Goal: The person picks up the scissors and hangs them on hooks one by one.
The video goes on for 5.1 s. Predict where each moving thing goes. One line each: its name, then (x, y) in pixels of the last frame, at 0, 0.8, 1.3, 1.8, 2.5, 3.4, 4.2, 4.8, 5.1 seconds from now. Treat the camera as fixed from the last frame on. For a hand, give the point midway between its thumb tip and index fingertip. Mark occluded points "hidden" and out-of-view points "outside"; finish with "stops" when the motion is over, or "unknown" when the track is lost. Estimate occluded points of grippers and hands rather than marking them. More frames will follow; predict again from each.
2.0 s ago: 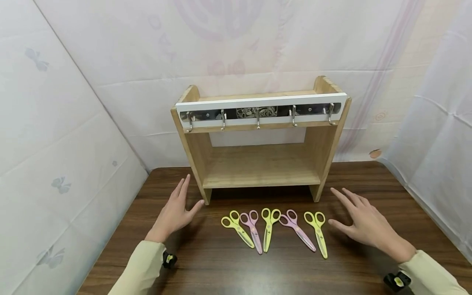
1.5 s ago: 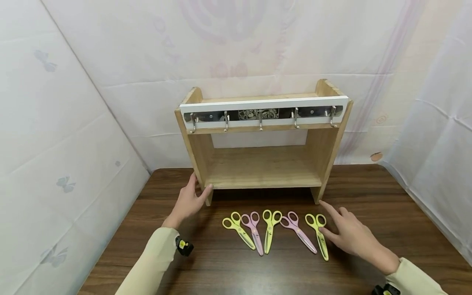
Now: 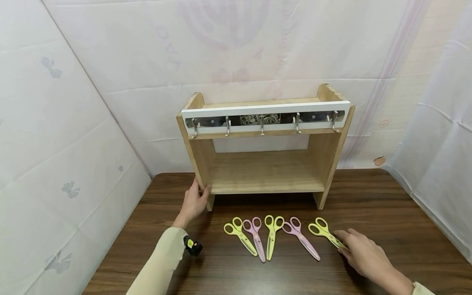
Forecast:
yellow scissors: (326, 234) (326, 231) (327, 217) (331, 182) (337, 146) (331, 147) (330, 146) (327, 147) (326, 147)
right hand: (331, 245) (335, 249) (339, 231) (343, 193) (342, 161) (334, 161) (331, 162) (326, 164) (323, 165)

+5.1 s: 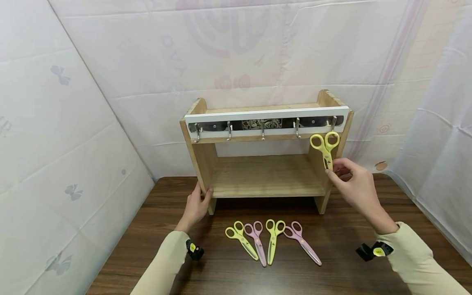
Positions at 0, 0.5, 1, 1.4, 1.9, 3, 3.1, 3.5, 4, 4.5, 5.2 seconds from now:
pink scissors: (300, 239) (300, 239) (300, 239) (300, 239) (300, 239) (300, 238) (300, 238) (300, 238) (304, 234) (305, 233) (308, 211)
right hand: (323, 168) (323, 168) (327, 174) (325, 194) (306, 219) (298, 249) (298, 250) (299, 249) (303, 245) (308, 247) (312, 220)

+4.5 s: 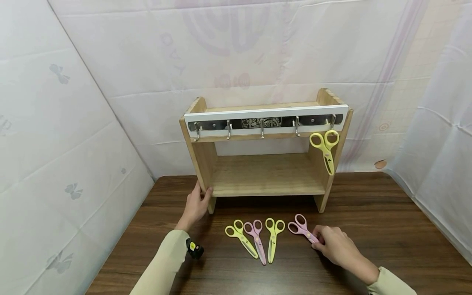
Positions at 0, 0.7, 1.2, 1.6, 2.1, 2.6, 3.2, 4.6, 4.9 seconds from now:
pink scissors: (305, 231) (307, 209) (306, 174) (301, 157) (298, 152) (296, 152) stops
right hand: (308, 245) (312, 218) (311, 185) (304, 170) (297, 165) (295, 165) (294, 165) (289, 169) (288, 171)

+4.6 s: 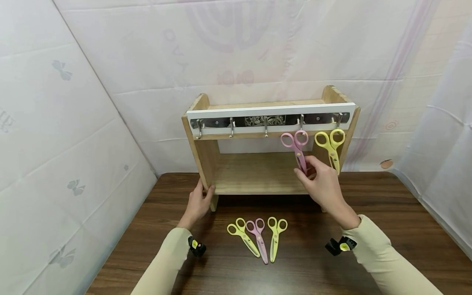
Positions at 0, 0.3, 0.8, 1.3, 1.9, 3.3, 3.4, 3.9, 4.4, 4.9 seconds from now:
yellow scissors: (276, 235) (276, 235) (276, 235) (276, 235) (276, 235) (284, 236) (285, 236) stops
right hand: (292, 168) (292, 170) (292, 188) (277, 216) (262, 239) (278, 250) (281, 248) (291, 241) (295, 237) (295, 242)

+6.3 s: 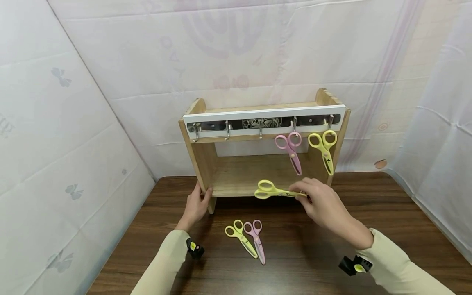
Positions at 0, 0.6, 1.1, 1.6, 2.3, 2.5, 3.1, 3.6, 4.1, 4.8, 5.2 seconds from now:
yellow scissors: (277, 192) (266, 159) (264, 154) (264, 155) (261, 154) stops
right hand: (288, 195) (277, 172) (271, 171) (269, 171) (264, 173) (263, 172) (262, 173) (261, 173) (257, 193) (246, 228) (249, 241)

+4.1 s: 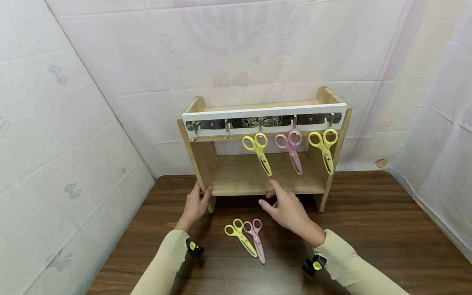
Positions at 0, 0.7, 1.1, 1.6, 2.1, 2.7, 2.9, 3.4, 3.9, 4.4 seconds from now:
right hand: (256, 192) (246, 228) (248, 241) (246, 248) (247, 252) (252, 252) (257, 251) (261, 241) (271, 242) (270, 241)

